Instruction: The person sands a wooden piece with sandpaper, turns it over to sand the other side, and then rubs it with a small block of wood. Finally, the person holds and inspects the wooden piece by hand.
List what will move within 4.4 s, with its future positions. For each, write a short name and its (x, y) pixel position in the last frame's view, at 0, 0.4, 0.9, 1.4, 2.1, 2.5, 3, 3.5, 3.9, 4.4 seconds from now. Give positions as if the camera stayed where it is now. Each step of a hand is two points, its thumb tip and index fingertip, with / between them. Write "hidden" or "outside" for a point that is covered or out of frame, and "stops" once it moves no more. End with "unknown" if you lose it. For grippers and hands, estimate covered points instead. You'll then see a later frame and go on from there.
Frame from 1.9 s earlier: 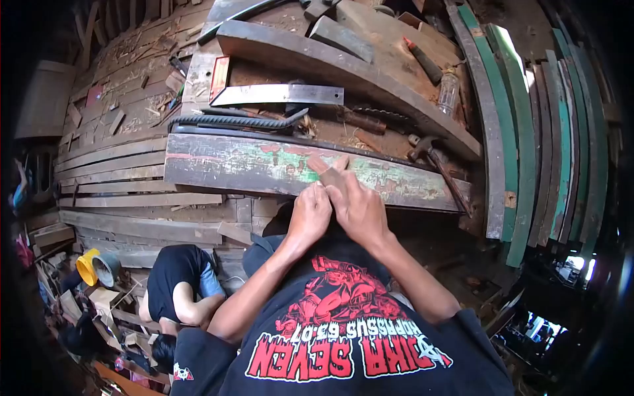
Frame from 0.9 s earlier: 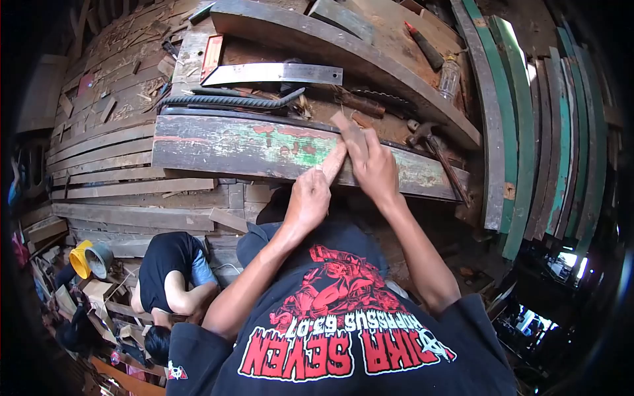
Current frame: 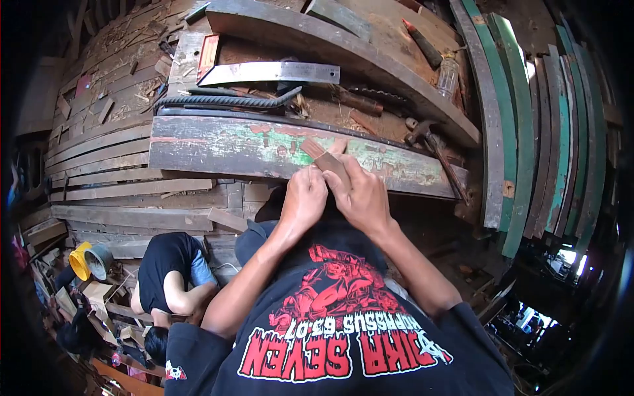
pointed wooden piece: (330, 158) (332, 161) (333, 159) (330, 161) (326, 161) (328, 159) (327, 168) (329, 166) (332, 167) (336, 170)
wood block wrapped in sandpaper: (326, 161) (348, 132) (349, 131) (346, 138) (340, 135) (332, 158) (338, 154) (340, 148) (350, 137) (349, 140)
left hand: (316, 163)/(318, 180) (320, 166)/(322, 180) (323, 162)/(322, 176) (318, 160)/(318, 171) (316, 163)/(316, 179) (319, 165)/(319, 182) (322, 165)/(322, 178) (323, 167)/(323, 174) (318, 169)/(320, 186) (324, 167)/(338, 187)
right hand: (330, 171)/(339, 156) (347, 145)/(358, 136) (349, 142)/(358, 133) (347, 148)/(357, 142) (342, 147)/(352, 141) (338, 168)/(349, 158) (342, 165)/(352, 160) (339, 163)/(352, 157) (350, 149)/(362, 143) (350, 152)/(361, 147)

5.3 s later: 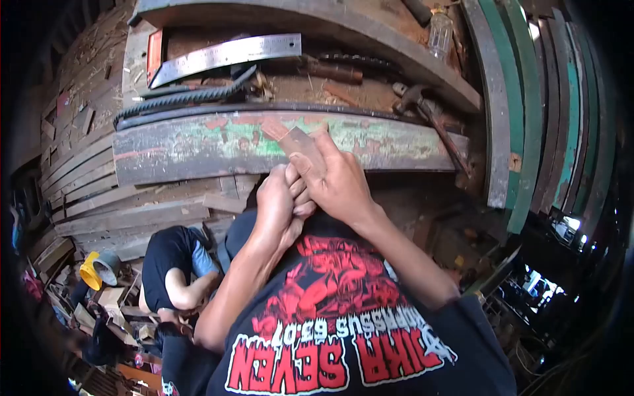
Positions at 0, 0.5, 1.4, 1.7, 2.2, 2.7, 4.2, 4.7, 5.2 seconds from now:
pointed wooden piece: (302, 165) (317, 164) (312, 171) (298, 175) (296, 174) (297, 166) hidden (289, 169) (282, 171)
wood block wrapped in sandpaper: (297, 146) (326, 122) (324, 151) (311, 149) (308, 151) (307, 132) (287, 153) (309, 139) (301, 135)
left hand: (287, 156)/(292, 171) (325, 178)/(327, 151) (330, 181)/(329, 150) (309, 197)/(304, 154) (303, 179)/(305, 156) (303, 187)/(309, 173) (281, 177)/(276, 185) (284, 152)/(308, 144) (274, 152)/(294, 170)
right hand: (305, 144)/(317, 126) (324, 130)/(338, 126) (333, 164)/(347, 150) (315, 159)/(331, 148) (312, 163)/(324, 152) (306, 144)/(322, 135) (292, 167)/(303, 151) (309, 152)/(322, 140) (300, 144)/(315, 133)

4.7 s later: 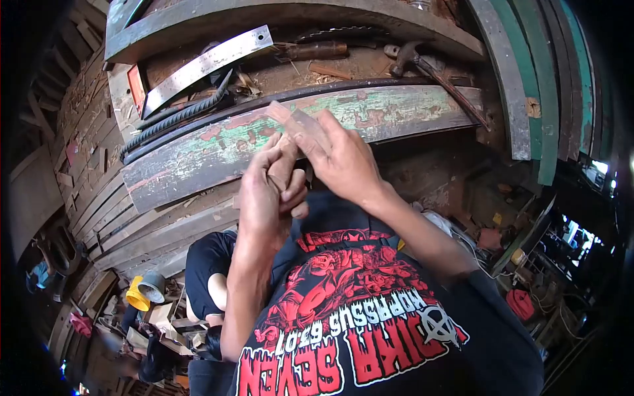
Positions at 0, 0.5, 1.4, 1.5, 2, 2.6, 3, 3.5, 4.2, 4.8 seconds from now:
pointed wooden piece: (283, 162) (276, 166) (280, 168) (270, 185) (269, 169) (270, 175) (283, 156) (231, 154) (323, 142) (369, 104)
wood block wrapped in sandpaper: (300, 127) (291, 125) (291, 122) (269, 155) (279, 129) (269, 141) (307, 99) (374, 95) (408, 96) (427, 91)
left hand: (273, 147)/(298, 132) (265, 149)/(286, 164) (273, 158)/(302, 152) (264, 160)/(291, 159) (255, 160)/(272, 173) (261, 163)/(276, 173) (262, 160)/(289, 165) (216, 171)/(237, 144) (302, 116)/(311, 94) (339, 81)/(319, 48)
right hand: (303, 140)/(315, 124) (291, 135)/(306, 119) (293, 135)/(308, 121) (281, 162)/(291, 139) (285, 143)/(295, 122) (279, 155)/(287, 135) (315, 111)/(323, 97) (368, 107)/(384, 94) (410, 106)/(418, 91) (431, 92)/(442, 74)

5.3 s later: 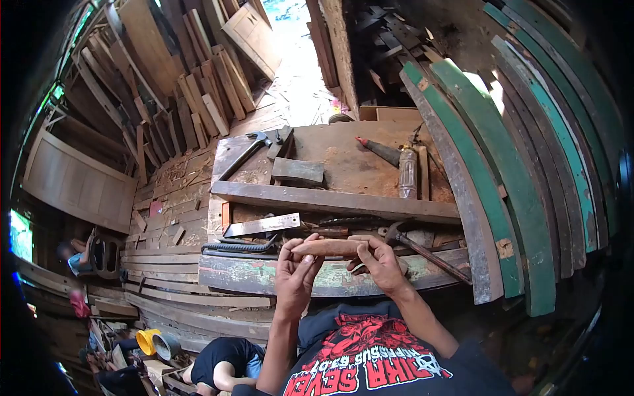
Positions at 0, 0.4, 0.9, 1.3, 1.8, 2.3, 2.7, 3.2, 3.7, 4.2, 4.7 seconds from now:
pointed wooden piece: (329, 247) (368, 242) (359, 242) (359, 266) (332, 272) (332, 271) (339, 259) (325, 277) (327, 267) (318, 261) (362, 275)
left hand: (311, 257)/(302, 239) (352, 270)/(340, 260) (308, 246)/(315, 239) (345, 262)/(342, 267) (303, 261)/(317, 269) (300, 268)/(311, 270) (322, 261)/(327, 254) (287, 250)/(294, 264) (277, 255)/(295, 255) (331, 271)/(327, 263) (344, 284)/(348, 278)
right hand: (360, 246)/(349, 242) (366, 244)/(358, 236) (367, 235)/(351, 247) (346, 283)/(347, 288) (388, 245)/(388, 225) (353, 270)/(348, 266) (352, 267)/(345, 256) (344, 282)/(343, 276) (351, 269)/(350, 267) (343, 279)/(345, 270) (363, 240)/(359, 250)

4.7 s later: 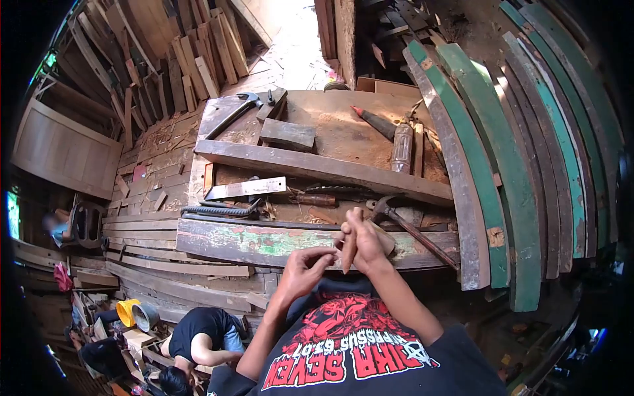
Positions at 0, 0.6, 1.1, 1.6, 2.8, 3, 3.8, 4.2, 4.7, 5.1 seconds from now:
pointed wooden piece: (349, 247) (351, 261) (333, 233) (325, 238) (311, 247) (316, 236) (330, 231) (350, 252) (350, 249) (369, 250)
left hand: (329, 255)/(333, 249) (343, 229)/(345, 229) (311, 209)/(316, 215) (307, 208)/(312, 217) (274, 197)/(281, 207) (275, 199)/(285, 204) (337, 251)/(330, 251) (351, 258)/(344, 258) (351, 254)/(347, 264) (335, 247)/(335, 230)
right hand: (353, 209)/(348, 221) (355, 212)/(337, 243) (339, 238)/(332, 233) (325, 238)/(330, 246) (315, 262)/(315, 239) (331, 248)/(333, 233) (341, 238)/(339, 229) (370, 221)/(354, 223) (365, 218)/(352, 224) (378, 213)/(366, 212)

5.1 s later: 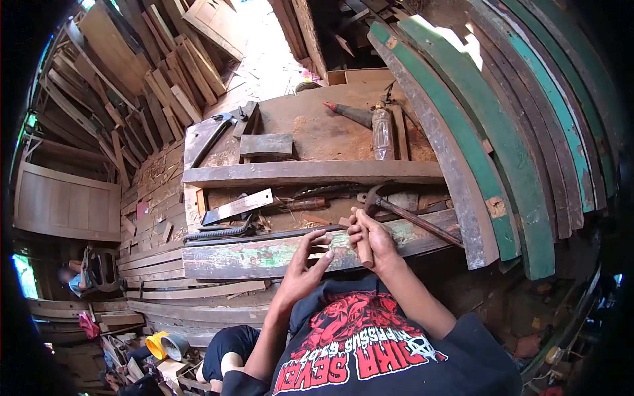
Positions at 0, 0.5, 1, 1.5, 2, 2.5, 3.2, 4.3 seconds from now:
pointed wooden piece: (364, 246) (313, 243) (306, 229) (307, 241) (282, 248) (295, 247) (300, 225) (327, 247)
left hand: (326, 250)/(324, 233) (293, 208)/(317, 205) (247, 205)/(274, 197) (287, 219)/(302, 225) (250, 215)/(257, 221) (240, 210)/(245, 209) (304, 233)/(312, 214) (312, 241)/(326, 237)
right hand: (365, 207)/(353, 209) (311, 262)/(314, 228) (325, 240)/(307, 227) (303, 241)/(309, 252) (319, 236)/(322, 220) (307, 262)/(306, 259) (299, 286)/(303, 229) (335, 224)/(335, 229)

